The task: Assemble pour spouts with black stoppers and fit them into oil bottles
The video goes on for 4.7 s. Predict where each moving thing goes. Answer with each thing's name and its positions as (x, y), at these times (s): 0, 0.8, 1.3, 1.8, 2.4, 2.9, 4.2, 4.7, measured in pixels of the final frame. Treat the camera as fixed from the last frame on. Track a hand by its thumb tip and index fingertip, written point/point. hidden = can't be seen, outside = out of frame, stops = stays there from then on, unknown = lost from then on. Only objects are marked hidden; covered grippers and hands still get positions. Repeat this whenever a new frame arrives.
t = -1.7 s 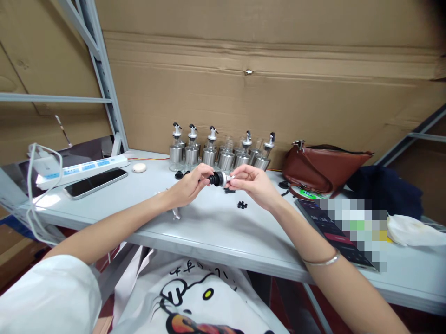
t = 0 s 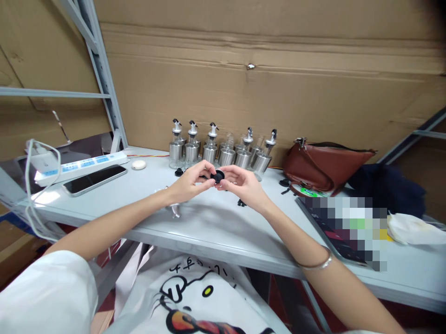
silver pour spout: hidden hidden (211, 166) (206, 170) (209, 172) (209, 176) (207, 178) (206, 165)
black round stopper: (218, 176) (214, 181) (210, 170) (203, 178) (204, 177) (203, 180) (202, 184) (201, 171)
small black spout lever: hidden hidden hidden hidden hidden (225, 165) (212, 172) (210, 158)
left hand: (216, 182)/(214, 176) (211, 188)/(204, 176) (214, 175)/(215, 166) (207, 180)/(211, 178) (211, 184)/(213, 173) (206, 185)/(214, 163) (204, 188)/(211, 168) (203, 174)/(211, 153)
right hand: (218, 183)/(218, 173) (213, 189)/(217, 181) (218, 169)/(217, 171) (230, 187)/(238, 190) (236, 191)/(235, 192) (227, 167)/(229, 169) (213, 181)/(216, 178) (225, 165)/(221, 164)

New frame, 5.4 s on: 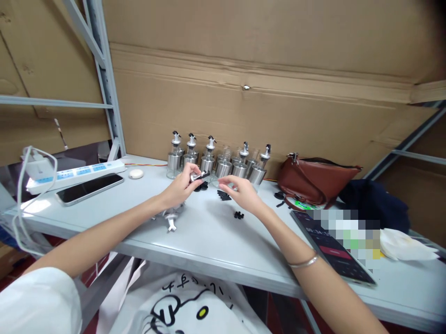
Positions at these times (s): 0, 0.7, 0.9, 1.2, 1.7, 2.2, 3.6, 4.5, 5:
silver pour spout: (196, 175) (217, 157) (238, 144) (235, 151) (227, 167) (237, 169) (235, 138) (227, 148) (229, 148)
black round stopper: (193, 179) (213, 158) (215, 161) (218, 165) (223, 173) (233, 178) (233, 145) (227, 153) hidden
small black spout lever: (204, 175) (224, 156) hidden hidden hidden hidden (233, 130) (230, 142) (232, 141)
glass oil bottle with steel sleeve: (223, 168) (223, 168) (223, 168) (221, 169) (224, 194) (214, 212) (222, 172) (222, 169) (224, 169)
left hand: (201, 180)/(198, 175) (203, 186)/(200, 173) (198, 180)/(196, 169) (198, 180)/(198, 169) (221, 191)/(210, 157) (224, 196)/(228, 181) (189, 142)/(195, 148) (204, 175)/(204, 172) (220, 205)/(227, 207)
right hand: (220, 186)/(217, 184) (228, 146)/(222, 154) (243, 128)/(238, 140) (223, 146)/(225, 153) (233, 146)/(231, 159) (246, 146)/(244, 160) (235, 122)/(235, 133) (231, 157)/(230, 154) (235, 205)/(231, 207)

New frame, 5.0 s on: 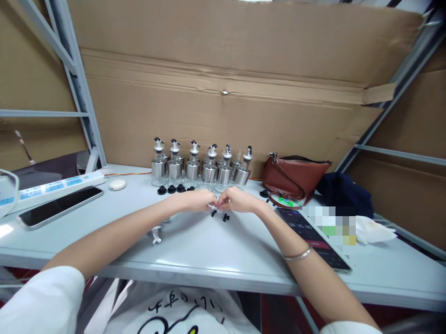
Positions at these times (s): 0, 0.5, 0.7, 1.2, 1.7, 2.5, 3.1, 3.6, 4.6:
left hand: (208, 210)/(215, 212) (211, 214)/(215, 220) (210, 212)/(215, 220) (204, 214)/(203, 222) (204, 213)/(206, 221) (207, 205)/(207, 209) (185, 174)/(187, 176) (161, 189)/(165, 190) (167, 214)/(173, 212)
right hand: (222, 209)/(218, 211) (227, 209)/(221, 211) (224, 205)/(218, 209) (217, 212)/(215, 214) (222, 211)/(217, 214) (223, 206)/(216, 209) (216, 179)/(219, 181) (213, 194)/(210, 196) (216, 197)/(214, 202)

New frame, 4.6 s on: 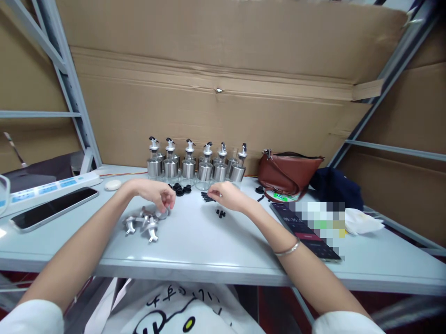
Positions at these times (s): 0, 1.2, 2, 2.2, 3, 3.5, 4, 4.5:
silver pour spout: (163, 213) (197, 190) (204, 181) (204, 180) (196, 190) stops
small black spout lever: hidden hidden hidden hidden hidden (216, 197) (207, 183) (206, 186)
left hand: (163, 213)/(169, 210) (196, 189)/(195, 189) (168, 171)/(170, 175) (174, 176)/(175, 176) (199, 204)/(186, 198) (194, 198)/(186, 198) stops
right hand: (211, 195)/(210, 200) (206, 185)/(202, 188) (211, 178)/(209, 177) (211, 179)/(210, 178) (216, 193)/(218, 195) (215, 197)/(215, 198) (210, 185)/(206, 183) (209, 187)/(206, 186)

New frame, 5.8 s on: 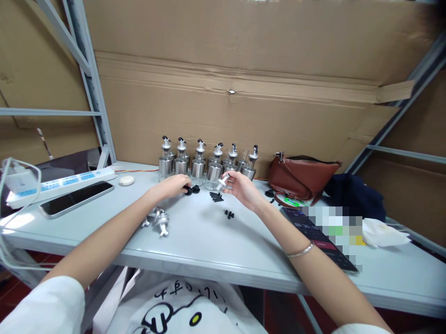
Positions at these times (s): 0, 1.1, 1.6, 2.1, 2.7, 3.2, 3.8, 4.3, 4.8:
silver pour spout: (223, 182) (216, 183) (216, 178) (218, 185) (215, 187) (212, 191) (212, 195) (211, 191) (212, 190)
black round stopper: (187, 189) (210, 183) (209, 177) (216, 183) (213, 184) (211, 185) (211, 189) (210, 186) (212, 185)
left hand: (186, 190)/(189, 189) (210, 184)/(209, 185) (210, 181)/(211, 174) (213, 186)/(214, 179) (212, 186)/(209, 183) (210, 192)/(207, 185) (210, 197)/(205, 189) (209, 191)/(206, 185) (211, 192)/(210, 184)
right hand: (227, 174)/(225, 177) (218, 183)/(219, 183) (217, 180)/(218, 179) (220, 181)/(218, 179) (217, 182)/(215, 180) (214, 191)/(212, 184) (215, 196)/(215, 189) (211, 192)/(213, 186) (213, 189)/(217, 185)

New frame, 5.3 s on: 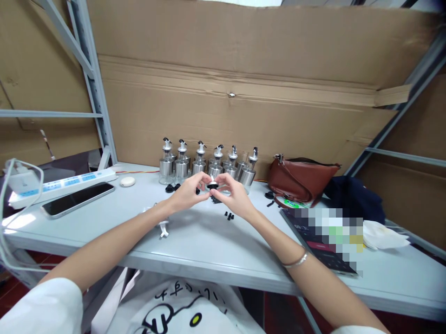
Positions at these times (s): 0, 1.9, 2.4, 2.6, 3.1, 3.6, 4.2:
silver pour spout: (213, 181) (192, 153) (198, 158) (202, 163) (200, 166) (202, 171) (212, 178)
black round stopper: (213, 186) (196, 160) (198, 167) (201, 172) (199, 176) (202, 181) (213, 185)
glass oil bottle with steel sleeve: (242, 168) hidden (204, 214) (205, 213) (204, 214) (205, 216) (205, 218)
left hand: (210, 193)/(210, 185) (198, 168)/(195, 156) (197, 171)/(201, 159) (198, 175)/(205, 165) (198, 178)/(199, 168) (196, 181)/(201, 173) (211, 204)/(213, 179)

